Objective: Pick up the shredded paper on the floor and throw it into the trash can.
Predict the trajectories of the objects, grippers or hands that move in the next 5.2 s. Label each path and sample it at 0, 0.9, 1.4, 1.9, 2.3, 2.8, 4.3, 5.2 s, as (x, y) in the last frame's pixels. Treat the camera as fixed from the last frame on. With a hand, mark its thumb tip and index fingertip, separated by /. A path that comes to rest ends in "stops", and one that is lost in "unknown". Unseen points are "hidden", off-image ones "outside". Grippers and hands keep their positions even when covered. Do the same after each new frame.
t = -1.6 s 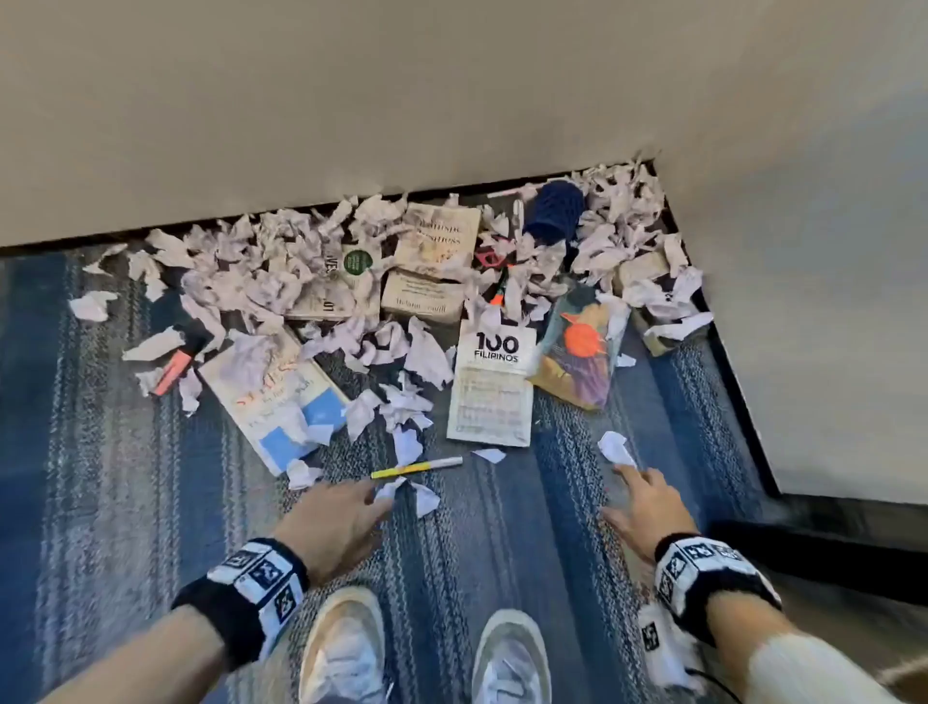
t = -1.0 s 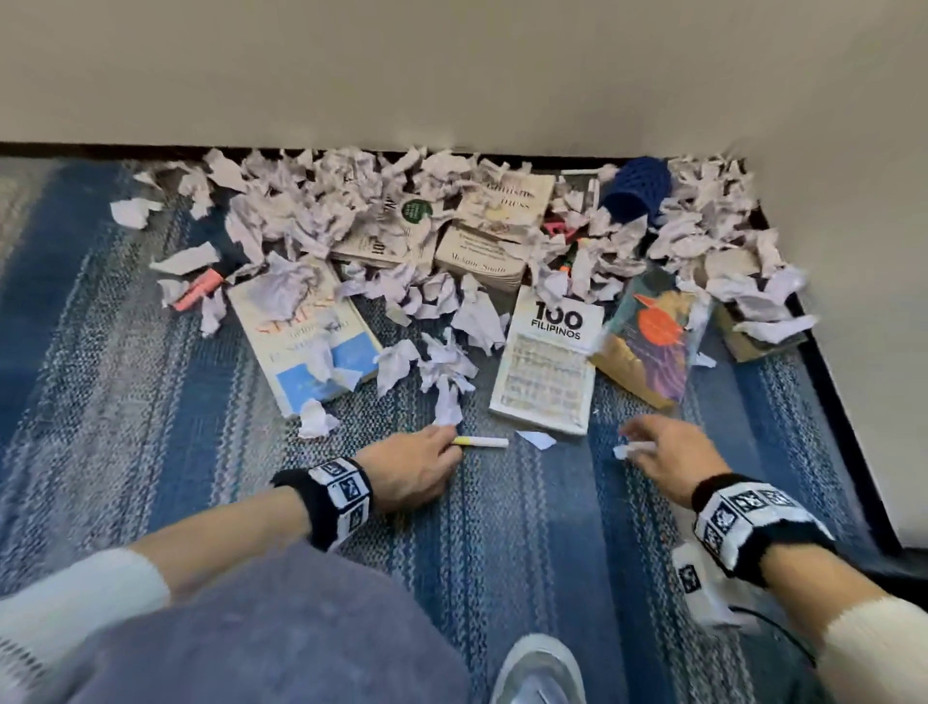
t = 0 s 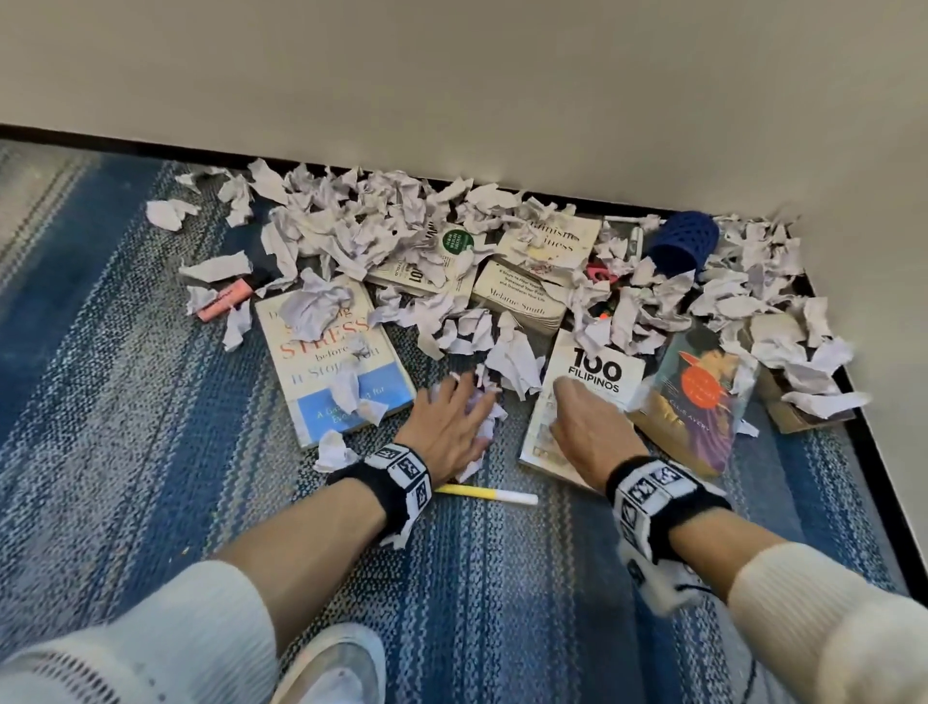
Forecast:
handful of shredded paper: (481, 418) (375, 389) (346, 409) (320, 497) (335, 500) (342, 462) (441, 341) hidden
handful of shredded paper: hidden (477, 369) (461, 387) (373, 512) (371, 494) (390, 456) (479, 354) hidden
left hand: (491, 437)/(487, 385) (392, 391)/(346, 382) (340, 420)/(343, 382) (334, 510)/(291, 490) (297, 526)/(312, 492) (321, 491)/(342, 445) (436, 349)/(441, 324) outside
right hand: (558, 415)/(556, 404) (500, 386)/(489, 375) (460, 392)/(473, 385) (357, 528)/(364, 472) (381, 492)/(374, 480) (391, 460)/(399, 453) (487, 369)/(492, 353) unknown

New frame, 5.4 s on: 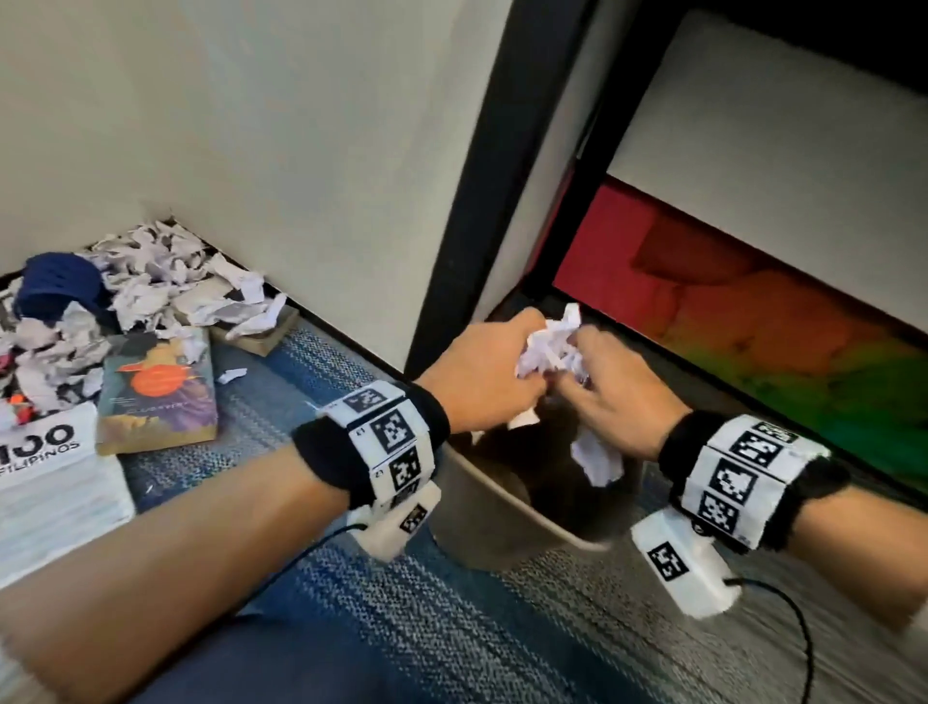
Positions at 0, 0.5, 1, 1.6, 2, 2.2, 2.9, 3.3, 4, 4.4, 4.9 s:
handful of shredded paper: (548, 348) (500, 483) stops
bunch of shredded paper: hidden hidden hidden (47, 349) (47, 349) (47, 349) (47, 349) (16, 350) outside outside (94, 310)
left hand: (549, 374)/(548, 347) (435, 345)/(434, 340) (72, 345)/(52, 339) (29, 422)/(9, 399) outside outside (21, 382)/(4, 388) outside outside outside outside
right hand: (548, 374)/(562, 365) (484, 324)/(496, 320) (177, 319)/(224, 306) (232, 374)/(226, 362) (210, 346)/(213, 336) (188, 336)/(188, 318) (110, 349)/(90, 321) (62, 375)/(68, 349) outside/(27, 338) (23, 367)/(30, 344) (110, 321)/(88, 305)

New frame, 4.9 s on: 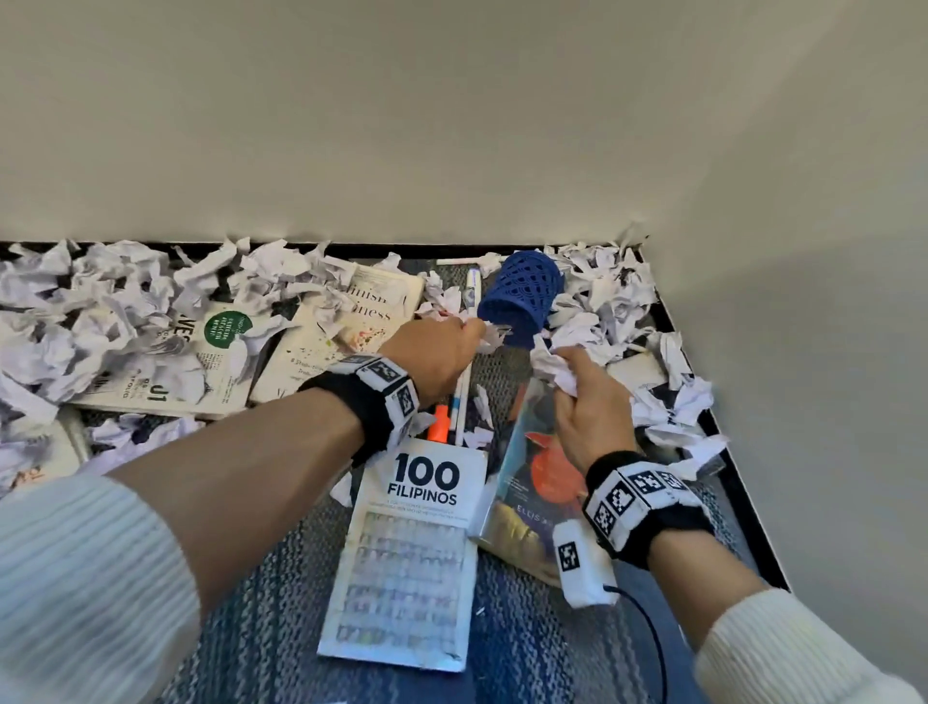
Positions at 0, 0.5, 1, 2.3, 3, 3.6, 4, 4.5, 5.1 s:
bunch of shredded paper: (554, 363) (667, 410) (612, 388) (888, 526) hidden outside stops
left hand: (450, 349)/(470, 329) (635, 384)/(586, 317) (593, 372)/(571, 365) (880, 559)/(872, 502) unknown
right hand: (564, 392)/(555, 357) (674, 416)/(712, 388) (620, 411)/(630, 399) (890, 556)/(903, 570) unknown

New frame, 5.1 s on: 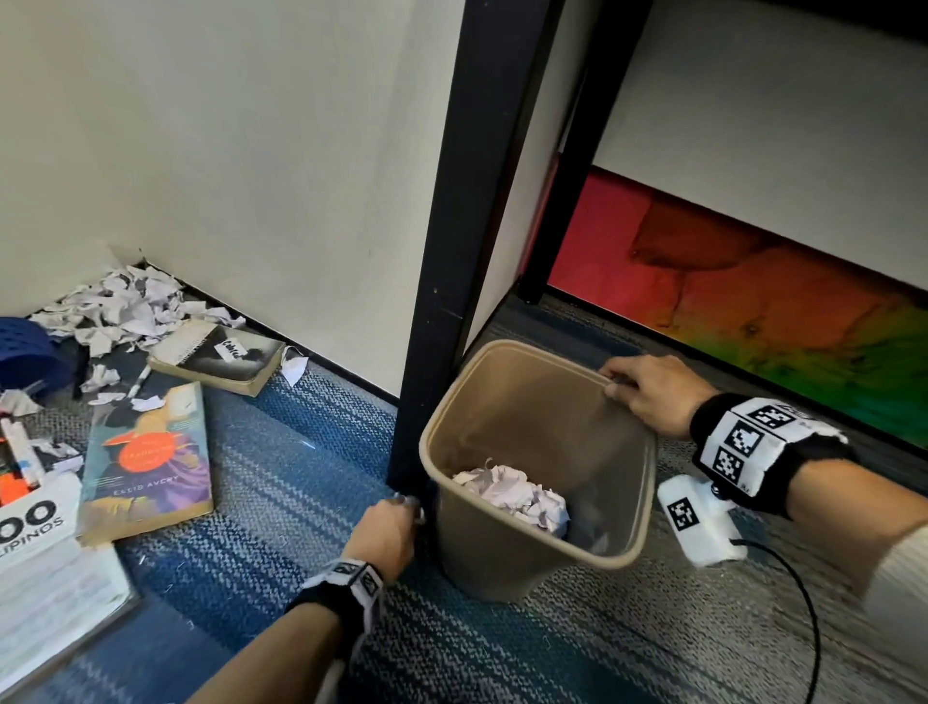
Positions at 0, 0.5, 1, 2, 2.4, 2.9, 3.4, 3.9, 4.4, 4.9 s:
white paper scrap: (412, 508) (489, 320) hidden hidden hidden hidden hidden hidden hidden hidden
left hand: (412, 520)/(418, 507) (499, 327)/(485, 329) (299, 362)/(289, 347) (142, 414)/(147, 386) (140, 400)/(148, 396) (56, 433)/(26, 434) (37, 426)/(38, 439) outside outside outside
right hand: (606, 385)/(597, 384) (606, 382)/(589, 385) (363, 354)/(428, 348) (269, 360)/(273, 344) (277, 357)/(280, 345) (60, 359)/(82, 346) (87, 357)/(94, 348) (65, 402)/(37, 395) (39, 459)/(39, 457) outside

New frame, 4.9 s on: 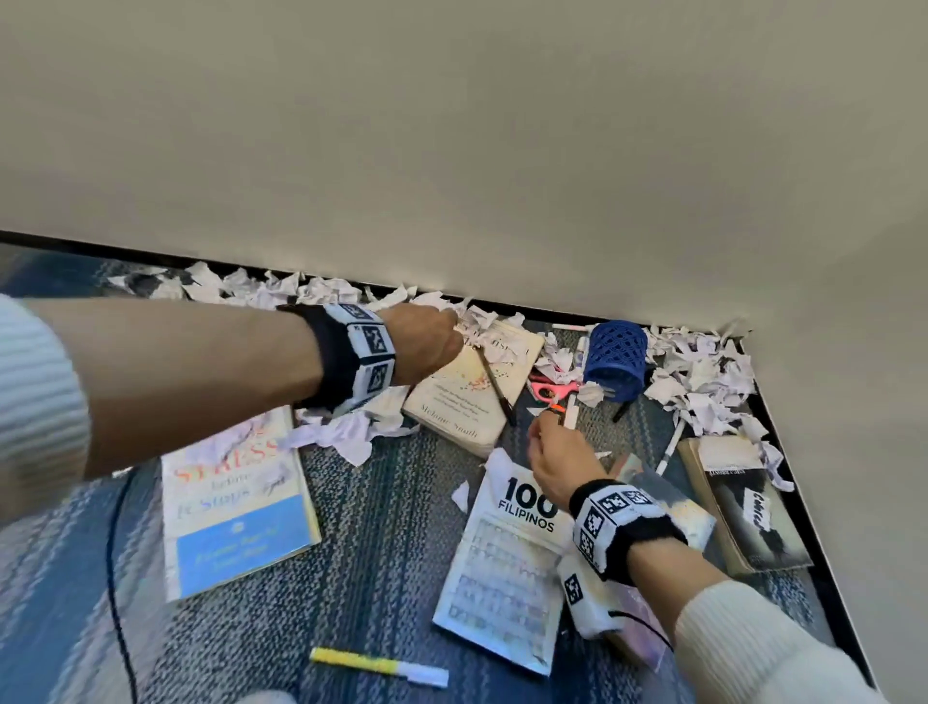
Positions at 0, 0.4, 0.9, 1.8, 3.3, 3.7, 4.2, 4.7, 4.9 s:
handful of shredded paper: (341, 433) (361, 437) (373, 455) (283, 399) (245, 376) (253, 376) (226, 391) (181, 369) (310, 308)
handful of shredded paper: hidden (458, 492) (438, 449) (400, 363) (311, 365) (323, 408) (346, 440) (390, 344) (417, 341)
left hand: (450, 340)/(440, 335) (375, 460)/(345, 426) (388, 443)/(380, 434) (302, 408)/(272, 385) (259, 375)/(235, 392) (262, 388)/(251, 333) (222, 374)/(202, 364) (139, 320)/(92, 345) (287, 264)/(252, 287)
right hand: (531, 437)/(534, 437) (456, 488)/(461, 462) (531, 451)/(531, 450) (395, 388)/(393, 382) (313, 381)/(306, 349) (292, 412)/(322, 396) (342, 451)/(339, 425) (378, 369)/(382, 346) (398, 368)/(405, 343)

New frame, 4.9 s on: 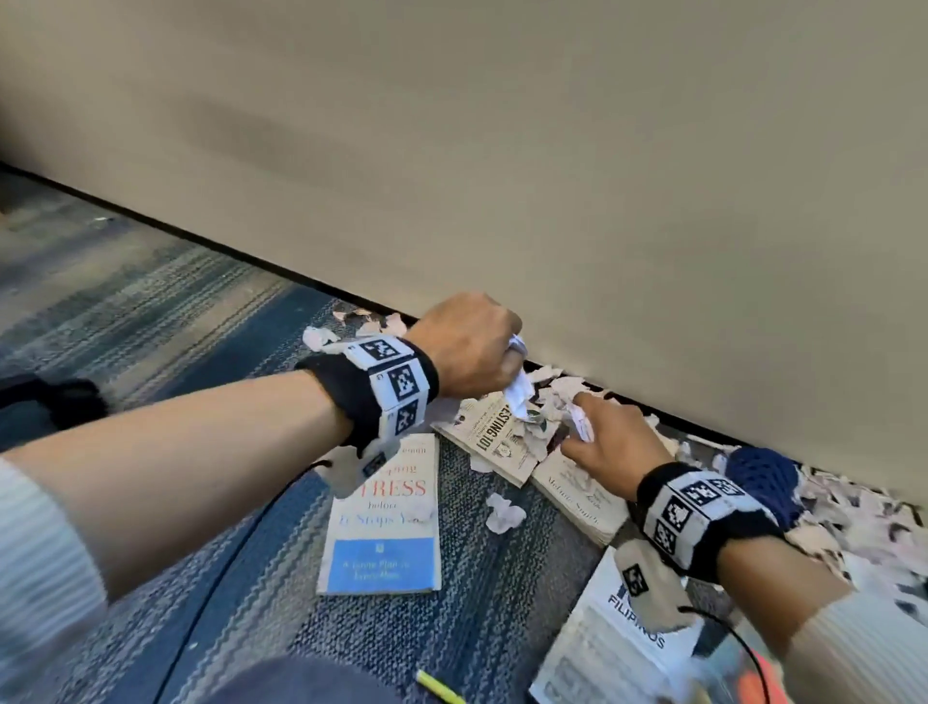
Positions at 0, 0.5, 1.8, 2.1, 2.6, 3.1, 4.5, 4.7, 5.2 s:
handful of shredded paper: (518, 377) outside hidden hidden hidden hidden hidden hidden hidden
handful of shredded paper: (580, 421) outside hidden hidden hidden hidden hidden hidden hidden
small paper scraps: hidden hidden (689, 473) (689, 473) (689, 473) (689, 473) (699, 473) (697, 485) (699, 504)
left hand: (511, 342)/(489, 355) outside unknown
right hand: (559, 440)/(568, 420) outside unknown

